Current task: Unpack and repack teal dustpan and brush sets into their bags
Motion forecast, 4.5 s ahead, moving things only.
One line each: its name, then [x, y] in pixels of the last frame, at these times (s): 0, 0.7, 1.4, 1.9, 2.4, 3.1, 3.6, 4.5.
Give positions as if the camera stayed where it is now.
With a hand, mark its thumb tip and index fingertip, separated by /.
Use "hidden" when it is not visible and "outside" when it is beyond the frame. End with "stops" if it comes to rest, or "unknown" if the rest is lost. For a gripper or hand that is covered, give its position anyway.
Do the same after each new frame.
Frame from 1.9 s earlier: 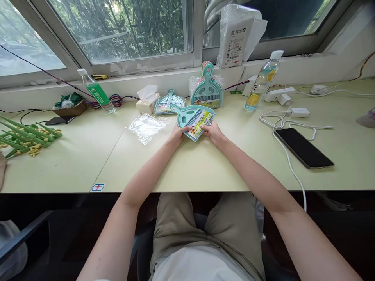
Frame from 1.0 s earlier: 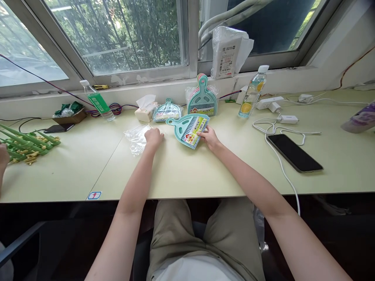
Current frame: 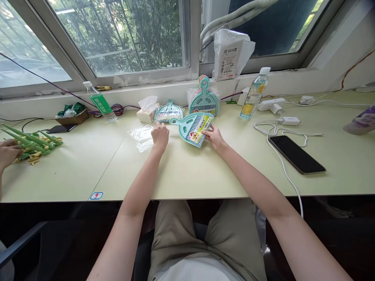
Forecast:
clear plastic bag: [144, 137] [143, 135] [142, 136] [151, 126] [155, 119] [165, 113] [168, 112] [170, 125]
left hand: [164, 128]/[162, 129] [161, 132]/[155, 138] [157, 136]/[155, 136] [156, 131]/[152, 127] [158, 131]/[157, 121] [171, 128]/[171, 120] [177, 128]/[163, 111] [162, 127]/[157, 124]

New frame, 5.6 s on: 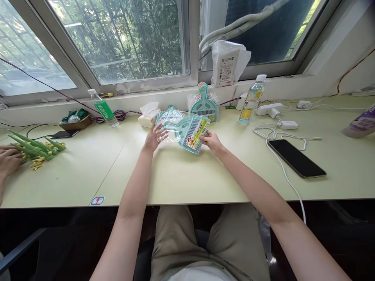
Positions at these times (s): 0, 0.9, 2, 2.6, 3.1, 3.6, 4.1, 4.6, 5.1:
teal dustpan and brush set: [191, 132] [195, 126] [199, 127] stops
clear plastic bag: [171, 129] [184, 121] [195, 120] [196, 121] [195, 120] [195, 123] stops
left hand: [156, 123]/[164, 124] [186, 128]/[188, 128] [200, 142]/[193, 131] [200, 143]/[194, 128] [198, 141]/[192, 130] [199, 140]/[194, 131] [195, 137]/[193, 132] [199, 141]/[194, 133] [200, 140]/[195, 133]
right hand: [198, 137]/[199, 132] [198, 133]/[202, 129] [210, 127]/[212, 127] [213, 125]/[213, 128] [207, 128]/[210, 126] [208, 126]/[211, 126] [205, 130]/[210, 126] [207, 127]/[211, 126] [210, 125]/[212, 127]

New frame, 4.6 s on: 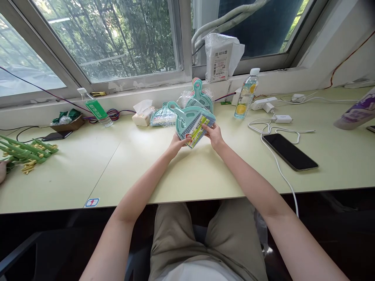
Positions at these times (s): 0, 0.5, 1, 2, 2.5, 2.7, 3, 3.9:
teal dustpan and brush set: [193, 125] [194, 125] [191, 125] [189, 124] [175, 133] [169, 137] [171, 131] [191, 119]
clear plastic bag: [190, 120] [191, 121] [187, 121] [184, 121] [173, 132] [169, 135] [170, 130] [191, 118]
left hand: [193, 139]/[188, 130] [194, 138]/[190, 131] [188, 131]/[188, 129] [166, 122]/[181, 123] unknown
right hand: [201, 124]/[206, 123] [204, 122]/[207, 123] [198, 127]/[203, 123] [197, 127]/[201, 124] [185, 135]/[186, 131] [180, 139]/[181, 135] [181, 136]/[183, 133] [198, 126]/[202, 121]

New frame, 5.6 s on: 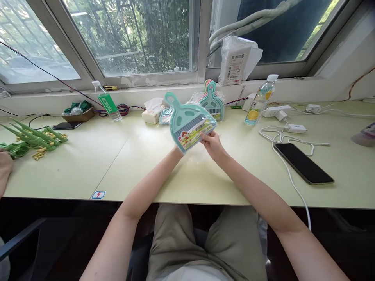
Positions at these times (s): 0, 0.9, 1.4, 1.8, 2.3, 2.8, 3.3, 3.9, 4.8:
teal dustpan and brush set: [191, 125] [206, 120] [210, 116] [210, 114] [168, 146] [166, 152] [194, 122] [200, 121] [209, 114]
clear plastic bag: [191, 125] [206, 120] [210, 117] [210, 115] [168, 148] [166, 154] [194, 122] [200, 121] [208, 116]
right hand: [200, 133]/[202, 129] [212, 128]/[215, 123] [214, 125]/[218, 119] [215, 123]/[218, 120] [185, 147]/[184, 141] [183, 153]/[181, 145] [203, 130]/[205, 126] [207, 128]/[211, 125] [213, 124]/[216, 119]

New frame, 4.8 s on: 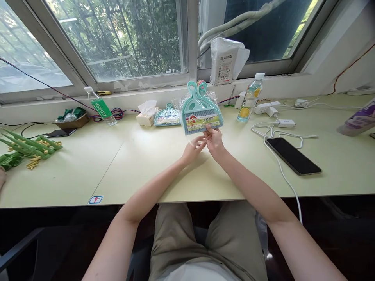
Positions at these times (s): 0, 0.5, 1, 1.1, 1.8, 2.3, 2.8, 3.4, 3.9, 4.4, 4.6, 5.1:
teal dustpan and brush set: [200, 114] [200, 113] [204, 114] [205, 114] [197, 123] [195, 124] [185, 122] [187, 127] [194, 127] [195, 126] [194, 126] [196, 129]
clear plastic bag: [200, 116] [200, 115] [203, 115] [203, 116] [197, 123] [195, 124] [185, 124] [187, 128] [194, 127] [195, 126] [194, 126] [196, 129]
left hand: [206, 142]/[208, 138] [203, 142]/[201, 149] [196, 136]/[201, 133] [184, 130]/[192, 125] [190, 133]/[187, 127] [189, 133]/[184, 127] [179, 132]/[175, 126] [180, 136]/[180, 131] [190, 139]/[189, 135] [191, 142]/[191, 136] stops
right hand: [205, 123]/[208, 119] [205, 122]/[207, 119] [207, 123]/[211, 117] [208, 123]/[212, 117] [203, 130]/[206, 125] [207, 127]/[205, 126] [204, 129]/[203, 137] [205, 129]/[201, 128] [213, 123]/[209, 121] stops

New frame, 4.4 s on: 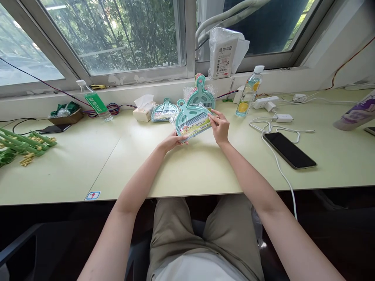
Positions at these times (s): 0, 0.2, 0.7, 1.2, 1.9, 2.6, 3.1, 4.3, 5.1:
teal dustpan and brush set: [192, 121] [192, 121] [194, 124] [194, 121] [191, 122] [200, 106] [200, 102] stops
clear plastic bag: [192, 121] [192, 121] [194, 124] [194, 121] [191, 122] [200, 107] [200, 102] stops
bagged teal dustpan and brush set: [165, 112] [165, 112] [165, 112] [165, 112] [165, 112] [165, 112] [165, 112] [164, 110] [169, 132]
left hand: [189, 137]/[189, 132] [188, 138]/[188, 133] [188, 138]/[188, 131] [186, 130]/[186, 128] [178, 130]/[179, 126] [190, 118]/[188, 117] [189, 113]/[186, 108] [175, 109]/[174, 109] [180, 136]/[176, 138]

